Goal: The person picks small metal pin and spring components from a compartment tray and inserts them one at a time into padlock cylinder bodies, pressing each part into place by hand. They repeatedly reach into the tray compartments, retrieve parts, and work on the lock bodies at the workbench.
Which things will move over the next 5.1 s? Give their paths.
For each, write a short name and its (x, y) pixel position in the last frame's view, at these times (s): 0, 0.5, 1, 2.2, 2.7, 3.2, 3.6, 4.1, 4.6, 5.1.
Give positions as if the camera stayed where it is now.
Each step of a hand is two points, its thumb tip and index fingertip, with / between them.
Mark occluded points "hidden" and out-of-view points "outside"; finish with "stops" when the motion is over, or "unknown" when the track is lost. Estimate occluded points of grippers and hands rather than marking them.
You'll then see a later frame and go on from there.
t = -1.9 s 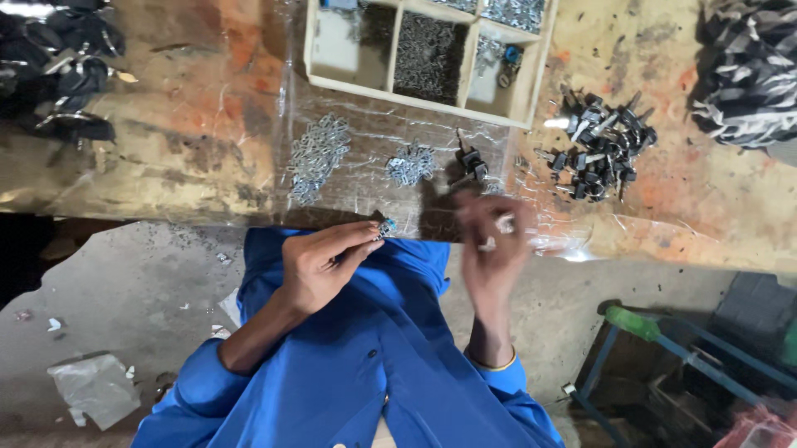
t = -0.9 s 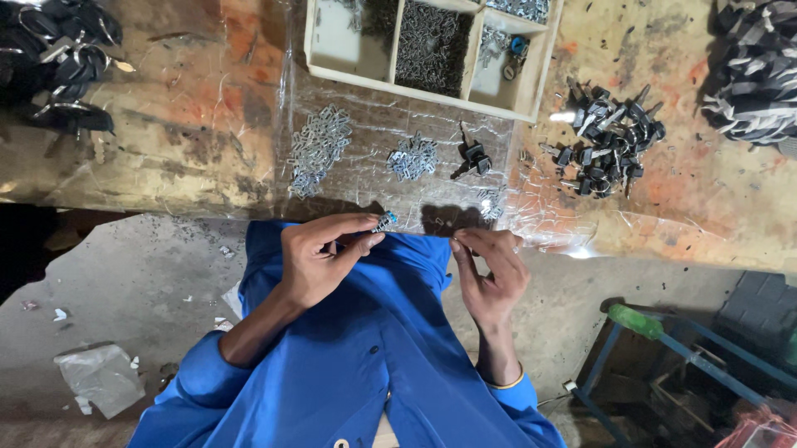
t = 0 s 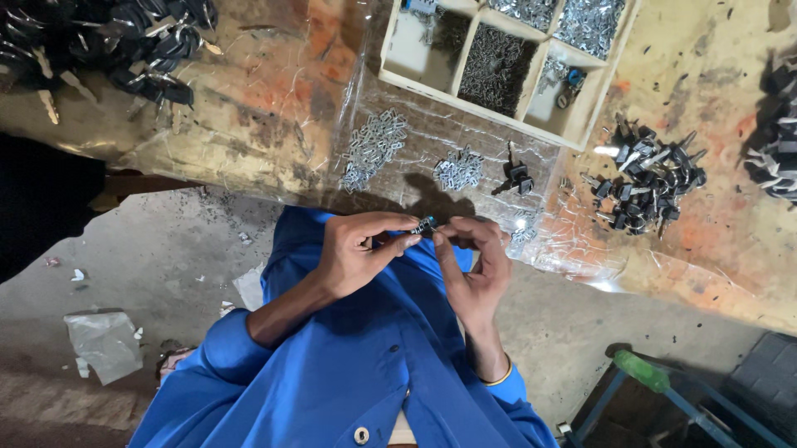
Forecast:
small lock cylinder with blue end: (425, 227) (431, 232) (435, 236) (413, 220) (415, 221) (418, 223) (375, 204) (380, 208) (415, 224) (432, 254)
left hand: (412, 240)/(413, 222) (413, 246)/(418, 231) (414, 253)/(422, 244) (400, 237)/(401, 220) (401, 236)/(403, 218) (399, 239)/(407, 227) (359, 218)/(362, 203) (368, 225)/(367, 210) (409, 238)/(408, 219) (418, 265)/(423, 256)
right hand: (438, 237)/(454, 220) (441, 248)/(468, 231) (438, 252)/(452, 242) (471, 249)/(476, 245) (434, 240)/(456, 220) (423, 239)/(441, 212) (404, 196)/(402, 168) (409, 242)/(403, 226) (427, 235)/(431, 214) (452, 263)/(453, 250)

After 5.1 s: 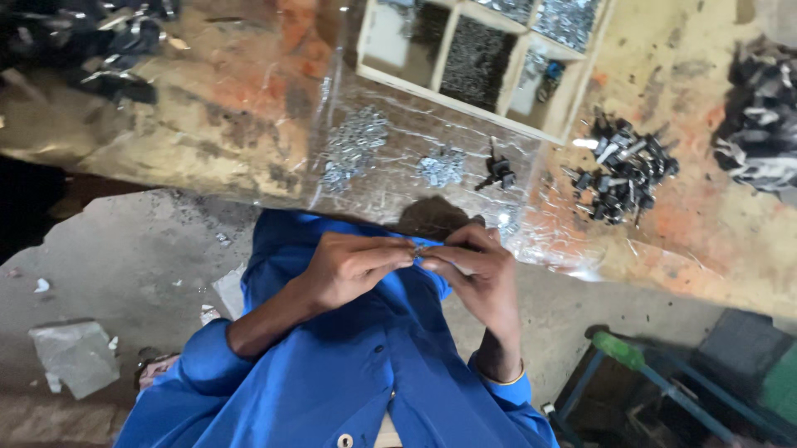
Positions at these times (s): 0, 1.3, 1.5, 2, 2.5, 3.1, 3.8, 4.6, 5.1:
small lock cylinder with blue end: (416, 251) (405, 224) (407, 223) (418, 233) (416, 239) (402, 225) (408, 220) (408, 233) (398, 220)
bunch of black-headed keys: (498, 169) (498, 169) (498, 169) (498, 169) (498, 169) (498, 169) (498, 169) (536, 213) (474, 235)
left hand: (402, 262)/(407, 253) (394, 239)/(395, 221) (393, 239)/(396, 220) (396, 250)/(403, 236) (401, 253)/(404, 236) (390, 239)/(389, 223) (393, 238)/(395, 225) (405, 236)/(407, 223) (399, 226)/(397, 205)
right hand: (436, 259)/(436, 246) (428, 249)/(431, 242) (413, 236)/(422, 226) (418, 251)/(424, 240) (506, 228)/(524, 208) (444, 254)/(448, 246) (407, 239)/(426, 223) (519, 209)/(546, 197) (468, 239)/(477, 226)

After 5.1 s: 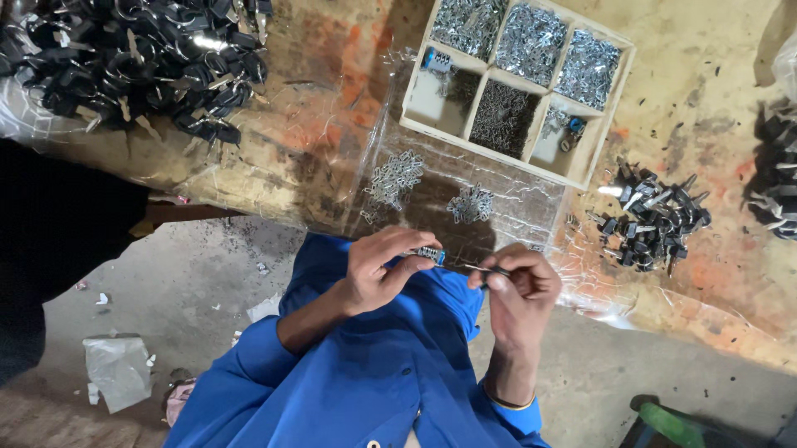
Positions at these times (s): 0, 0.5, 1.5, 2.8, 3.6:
bunch of black-headed keys: (501, 273) (468, 278) (668, 239) hidden hidden
small lock cylinder with blue end: (436, 60) (436, 60) (436, 60) (494, 91) (503, 92)
left hand: (430, 260)/(429, 240) (426, 264)/(428, 256) (424, 166)/(420, 150) (490, 105)/(489, 85) (492, 105)/(499, 83)
right hand: (495, 277)/(504, 265) (444, 277)/(455, 261) (651, 228)/(668, 219) (511, 139)/(517, 125) (518, 122)/(520, 106)

